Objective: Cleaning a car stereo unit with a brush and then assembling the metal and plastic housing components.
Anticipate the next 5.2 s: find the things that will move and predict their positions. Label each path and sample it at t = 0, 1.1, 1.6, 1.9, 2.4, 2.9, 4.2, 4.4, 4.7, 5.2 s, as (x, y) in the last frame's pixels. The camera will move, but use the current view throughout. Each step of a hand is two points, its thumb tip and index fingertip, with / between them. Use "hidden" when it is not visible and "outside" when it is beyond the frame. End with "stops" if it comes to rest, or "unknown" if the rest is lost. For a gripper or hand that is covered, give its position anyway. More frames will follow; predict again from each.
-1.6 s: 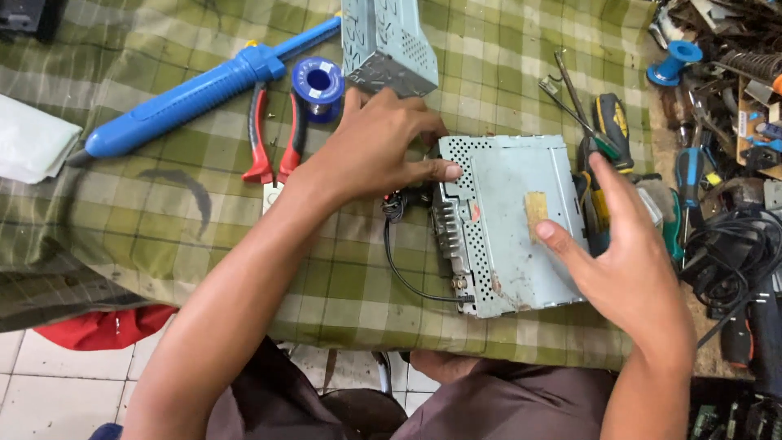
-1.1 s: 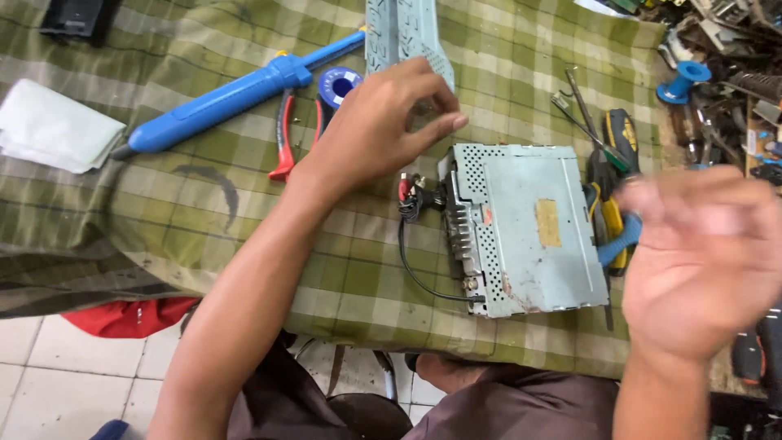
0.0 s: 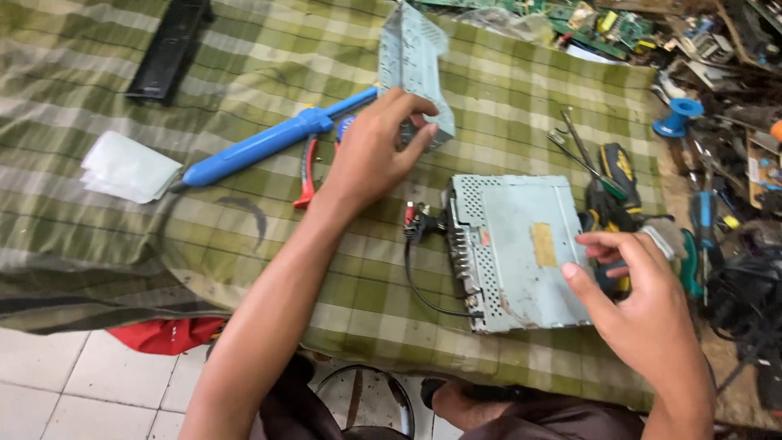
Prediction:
silver car stereo unit: (519, 252) (515, 253) (490, 261) (495, 266) (495, 266) (499, 264) (524, 232) stops
perforated metal mounting sleeve: (415, 67) (415, 67) (415, 67) (421, 75) (598, 155) (731, 262) (732, 246) (729, 246) (730, 246) (723, 244)
left hand: (436, 131)/(434, 118) (423, 112)/(419, 98) (419, 95)/(377, 100) (432, 92)/(377, 70) (587, 237)/(668, 263) (400, 300)/(518, 337) (471, 154)/(496, 124) (491, 242)/(508, 184) (438, 278)/(466, 197) (449, 287)/(423, 250)
right hand: (574, 268)/(581, 247) (547, 345)/(544, 334) (522, 372)/(560, 369) (538, 404)/(560, 374) (770, 328)/(630, 225) outside/(728, 240) outside/(729, 228) outside/(727, 220) outside/(735, 227) (750, 273)/(709, 224)

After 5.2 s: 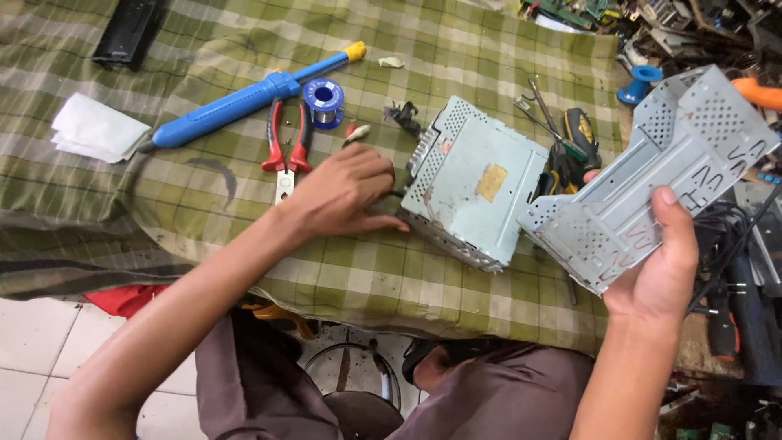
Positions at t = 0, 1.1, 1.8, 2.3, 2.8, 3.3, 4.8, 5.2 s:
silver car stereo unit: (474, 183) (429, 122) (429, 152) (418, 113) (421, 108) (422, 107) (435, 133) (437, 137)
perforated metal mounting sleeve: (654, 181) (566, 178) (591, 194) (562, 190) (577, 174) (590, 166) (576, 170) (579, 171)
left hand: (407, 231)/(384, 199) (392, 77)/(405, 35) (417, 111)/(415, 112) (382, 37)/(394, 67) (396, 12)/(376, 54) (386, 15)/(378, 50) (416, 51)/(389, 66) (414, 60)/(389, 68)
right hand: (662, 194)/(636, 158) (537, 225)/(588, 167) (538, 239)/(588, 180) (522, 218)/(574, 170) (531, 215)/(598, 152) (532, 212)/(601, 152) (529, 214)/(598, 145) (530, 215)/(581, 143)

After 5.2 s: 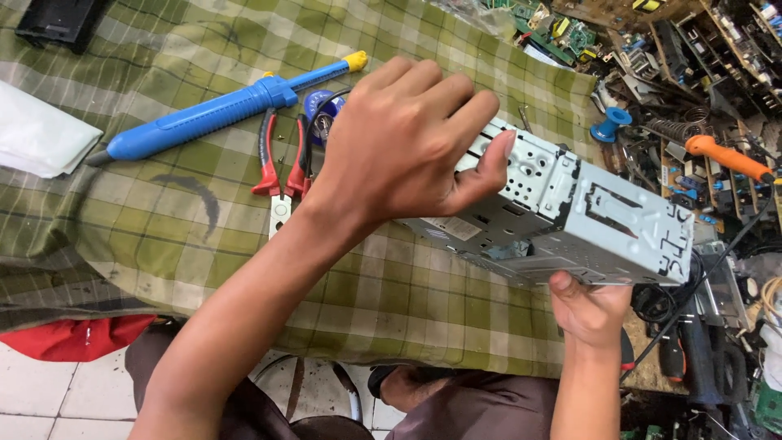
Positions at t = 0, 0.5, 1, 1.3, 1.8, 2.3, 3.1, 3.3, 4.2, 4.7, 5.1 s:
silver car stereo unit: (489, 196) (485, 198) (494, 204) (486, 207) (487, 211) (485, 219) (465, 204) (433, 165) (533, 249) (512, 237) (551, 253)
perforated metal mounting sleeve: (605, 230) (599, 228) (596, 233) (604, 237) (609, 240) (594, 247) (547, 207) (509, 145) (597, 190) (575, 172) (609, 181)
left hand: (512, 132)/(466, 129) (510, 139)/(470, 131) (518, 140)/(470, 142) (511, 138)/(465, 140) (507, 147)/(462, 147) (524, 165)/(473, 153) (502, 133)/(463, 137) (404, 43)/(414, 79) (426, 163)/(456, 182) (471, 171)/(461, 162) (675, 174)/(645, 51)
right hand: (560, 273)/(608, 203) (555, 272)/(622, 206) (555, 278)/(608, 211) (560, 280)/(601, 213) (563, 283)/(599, 211) (542, 287)/(584, 233) (542, 284)/(627, 222) (509, 259)/(579, 187) (611, 271)/(673, 226) (594, 251)/(614, 212) (628, 260)/(644, 203)

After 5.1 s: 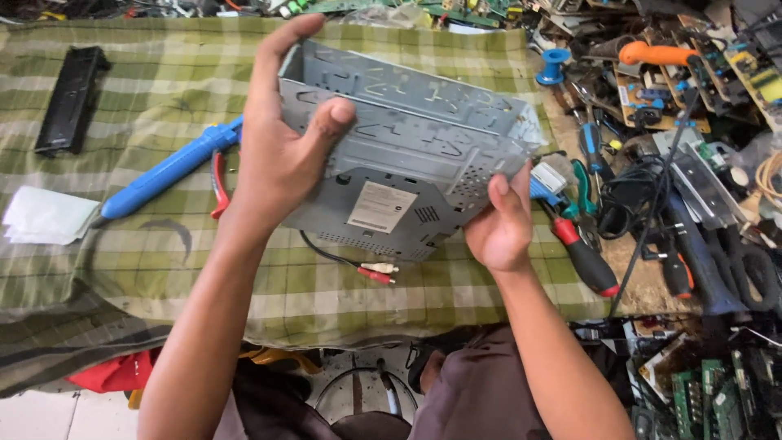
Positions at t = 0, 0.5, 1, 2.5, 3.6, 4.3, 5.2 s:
silver car stereo unit: (385, 196) (368, 204) (302, 209) (340, 257) (384, 254) (399, 253) (362, 184)
perforated metal mounting sleeve: (406, 122) (377, 137) (303, 158) (381, 253) (474, 255) (480, 256) (428, 144)
left hand: (348, 99)/(317, 21) (308, 129)/(287, 47) (203, 178)/(197, 95) (390, 318)/(297, 220) (397, 292)/(363, 220) (403, 233)/(385, 224) (406, 195)/(334, 149)
right hand: (492, 185)/(511, 131) (517, 180)/(497, 125) (429, 168)/(420, 113) (450, 271)/(474, 199) (642, 331)/(649, 159) (469, 289)/(488, 239) (520, 224)/(527, 217)

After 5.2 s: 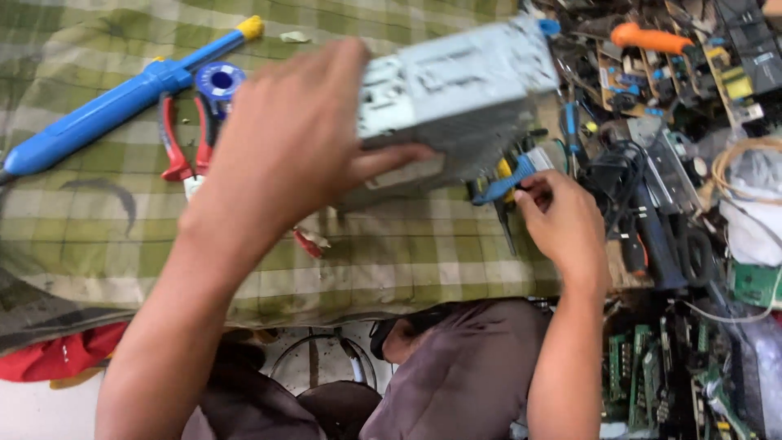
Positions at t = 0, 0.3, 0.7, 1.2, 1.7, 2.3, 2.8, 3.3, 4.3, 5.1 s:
silver car stereo unit: (385, 141) (382, 133) (401, 125) (422, 140) (440, 176) (437, 178) (427, 180) (437, 174) (461, 168) (465, 196)
perforated metal mounting sleeve: (470, 98) (457, 80) (493, 99) (514, 107) (545, 158) (542, 161) (535, 165) (539, 155) (554, 149) (557, 194)
green-handled screwdriver: hidden hidden hidden (646, 153) (568, 259) (576, 271) (585, 278) (549, 253) (544, 252) (527, 301)
left hand: (435, 157)/(353, 94) (418, 146)/(333, 92) (449, 155)/(366, 110) (472, 170)/(398, 112) (477, 201)/(444, 163) (472, 193)/(444, 168) (456, 167)/(443, 176) (495, 205)/(440, 161) (579, 233)/(453, 128) (562, 239)/(462, 183)
right hand: (520, 196)/(525, 189) (545, 151)/(530, 133) (507, 95)/(498, 93) (644, 175)/(645, 147) (578, 307)/(583, 276) (593, 313)/(589, 284) (586, 300)/(605, 298) (549, 289)/(563, 283) (542, 292)/(557, 272) outside/(652, 62)

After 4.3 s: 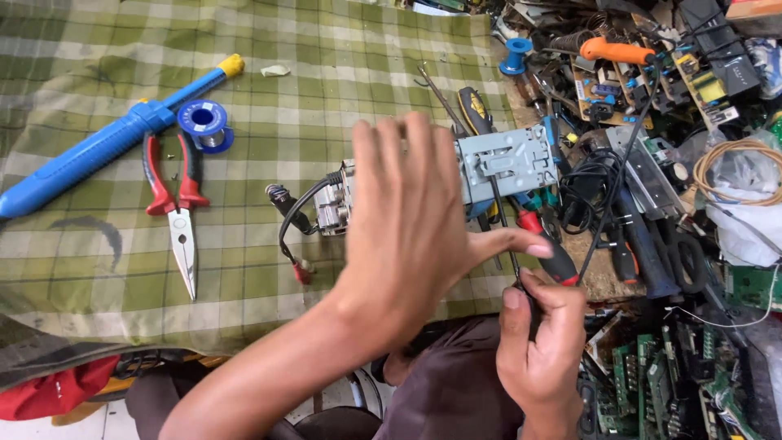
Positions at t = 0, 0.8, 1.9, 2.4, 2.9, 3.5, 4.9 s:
silver car stereo unit: (422, 186) (425, 213) (399, 196) (410, 172) (362, 190) (454, 206) (438, 125)
perforated metal mounting sleeve: (507, 164) (509, 207) (474, 203) (469, 170) (371, 163) (394, 190) (389, 163)
green-handled screwdriver: (514, 263) (498, 313) (496, 293) (633, 237) (524, 193) (541, 154) (457, 186)
left hand: (540, 243)/(409, 149) (523, 249)/(421, 201) (505, 233)/(400, 179) (462, 234)/(427, 117) (307, 219)/(249, 126) (364, 237)/(292, 85) (326, 168)/(376, 92)
right hand: (514, 303)/(530, 282) (709, 147)/(580, 79) (606, 263)/(563, 210) (611, 277)/(596, 266) (490, 251)/(494, 182) (471, 240)/(502, 169) (479, 213)/(462, 181)

